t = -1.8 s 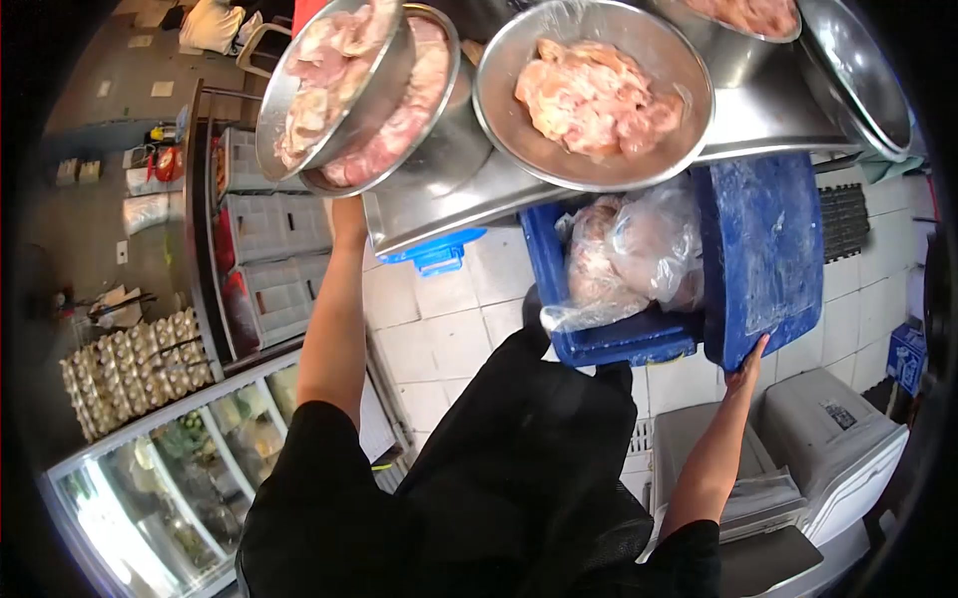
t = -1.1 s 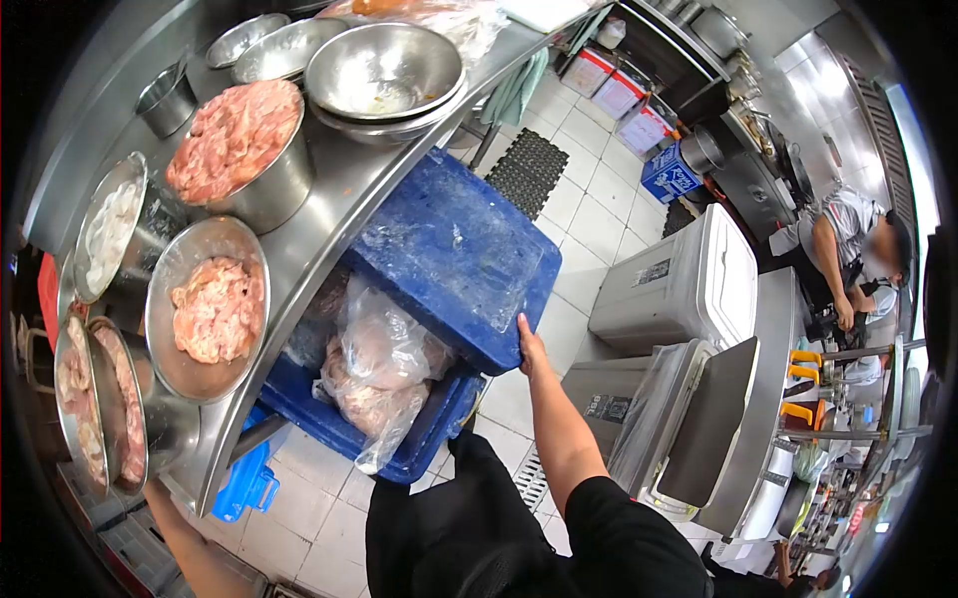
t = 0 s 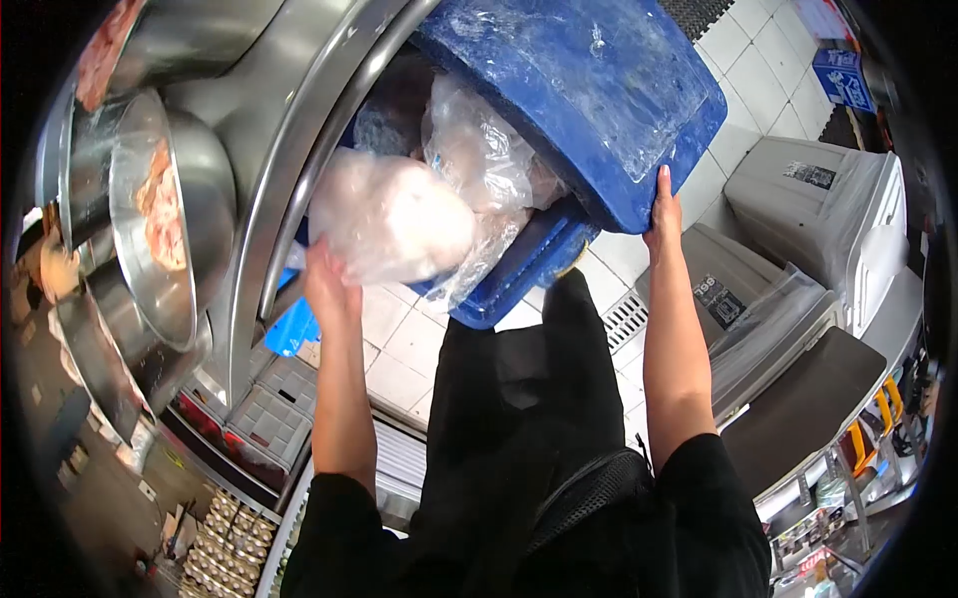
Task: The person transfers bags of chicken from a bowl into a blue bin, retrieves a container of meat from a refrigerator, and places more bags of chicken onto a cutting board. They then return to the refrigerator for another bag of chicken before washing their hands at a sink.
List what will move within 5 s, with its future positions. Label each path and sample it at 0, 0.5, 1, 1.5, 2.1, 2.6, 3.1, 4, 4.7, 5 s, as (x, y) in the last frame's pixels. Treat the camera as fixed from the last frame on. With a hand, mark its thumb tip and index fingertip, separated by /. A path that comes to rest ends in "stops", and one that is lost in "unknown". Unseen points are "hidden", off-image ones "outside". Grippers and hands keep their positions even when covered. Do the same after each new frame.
dark blue bin lid: (587, 93) (592, 110) (587, 66) (599, 66) stops
small clear bag of chicken: (392, 218) (380, 140) stops
left hand: (324, 235)/(330, 229) (330, 186)/(316, 183) (389, 347)/(372, 334) (378, 322)/(359, 308) (556, 331)/(549, 329) (651, 194)/(639, 197) (771, 114)/(761, 115) (763, 173)/(755, 171) unknown
right hand: (665, 168)/(655, 167) (666, 168)/(649, 169) (681, 169)/(674, 187) (775, 151)/(794, 164) (802, 61)/(806, 68) unknown

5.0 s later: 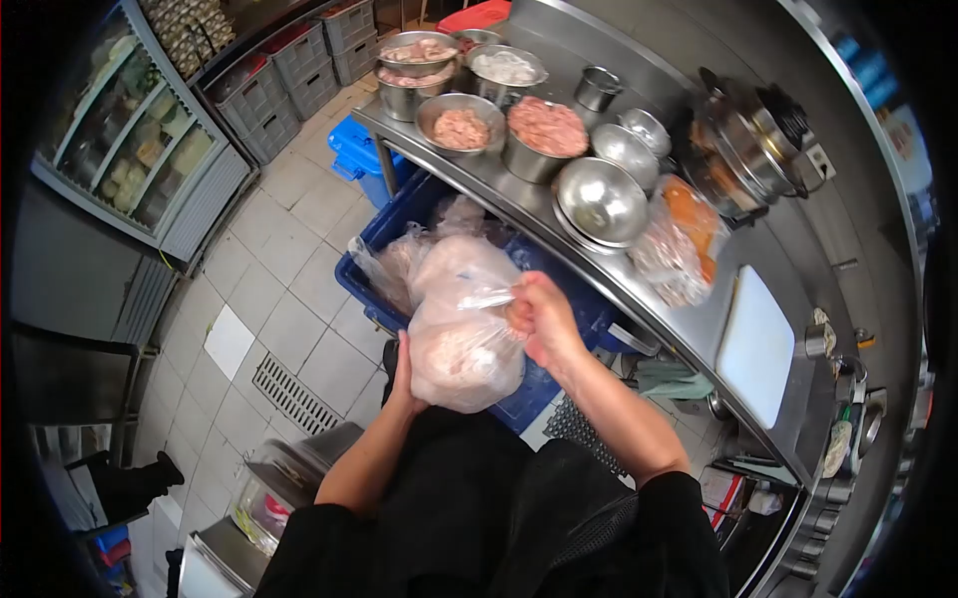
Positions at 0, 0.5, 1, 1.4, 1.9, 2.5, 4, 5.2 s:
dark blue bin lid: (557, 332) (557, 332) (511, 342) (512, 346) (455, 314) (434, 280) (461, 263) (461, 263)
large dark blue bin: (407, 262) (407, 262) (407, 262) (407, 262) (407, 262) (411, 299) (441, 268) (441, 268)
large knotted bag of chicken: (465, 323) (406, 232) (436, 256) (446, 256) hidden hidden hidden hidden
left hand: (403, 331)/(449, 330) (367, 229)/(389, 228) (406, 245)/(405, 250) (458, 313)/(443, 293) (404, 257)/(398, 246) (371, 231)/(357, 235) (315, 225)/(314, 219) (364, 191)/(360, 195)
right hand: (516, 290)/(523, 287) (409, 201)/(415, 197) (498, 340)/(505, 340) (548, 388)/(544, 406) (518, 362)/(507, 373) (492, 300)/(501, 319) (472, 194)/(478, 192) (485, 217)/(491, 217)

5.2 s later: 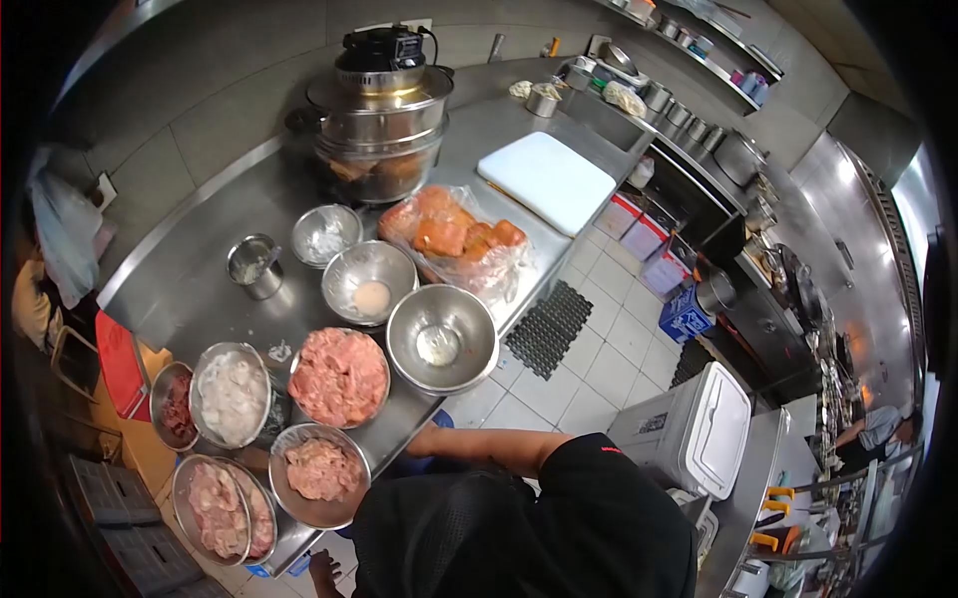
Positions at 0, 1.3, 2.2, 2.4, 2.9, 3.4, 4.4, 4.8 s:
white cooler lid: hidden hidden (472, 265) (465, 258) (457, 288) (481, 291) (535, 279) hidden
left hand: (327, 548)/(329, 552) (470, 423)/(465, 428) (449, 254)/(451, 260) (435, 253)/(436, 248) (396, 291)/(399, 291) (447, 291)/(430, 281) (575, 352)/(563, 350) (625, 241)/(616, 238)
right hand: (395, 446)/(391, 438) (599, 307)/(597, 298) (535, 261)/(535, 260) (540, 258)/(540, 257) (540, 259)/(540, 259) (542, 260)/(541, 261) (642, 336)/(635, 334) (654, 300)/(651, 303)

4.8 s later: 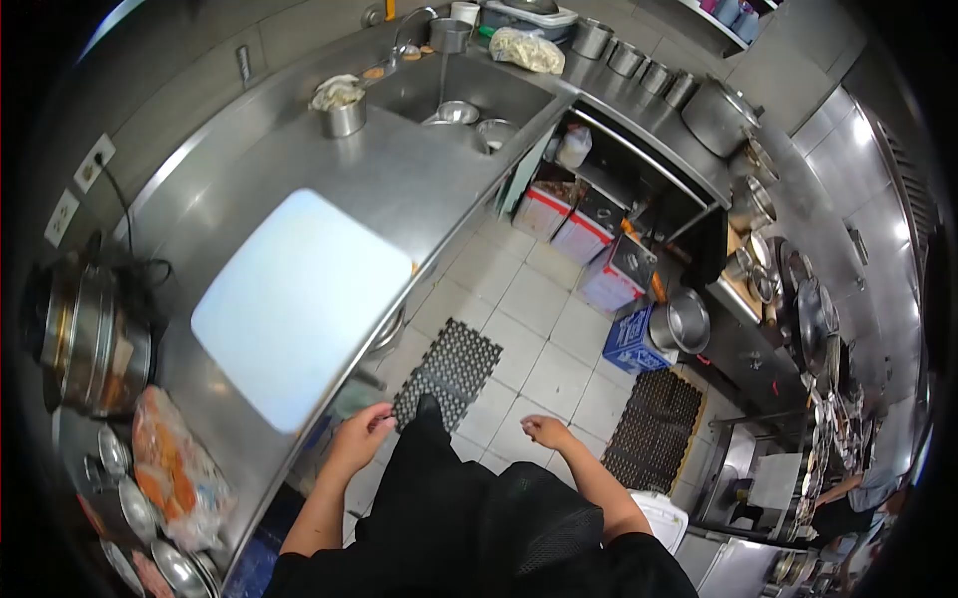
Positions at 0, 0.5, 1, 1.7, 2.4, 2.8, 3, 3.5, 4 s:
left hand: (391, 423)/(386, 408) (488, 167)/(485, 157) (446, 50)/(426, 41) (445, 48)/(436, 50) (431, 37)/(437, 44) (441, 44)/(435, 49) (437, 43)/(442, 47) (429, 49)/(443, 49) (409, 68)/(419, 72)
right hand: (524, 427)/(523, 424) (586, 360)/(584, 360) (575, 147)/(571, 148) (467, 39)/(461, 36) (431, 35)/(421, 42) (418, 66)/(417, 67) (428, 56)/(428, 60) (425, 53)/(425, 57) (459, 56)/(447, 51)

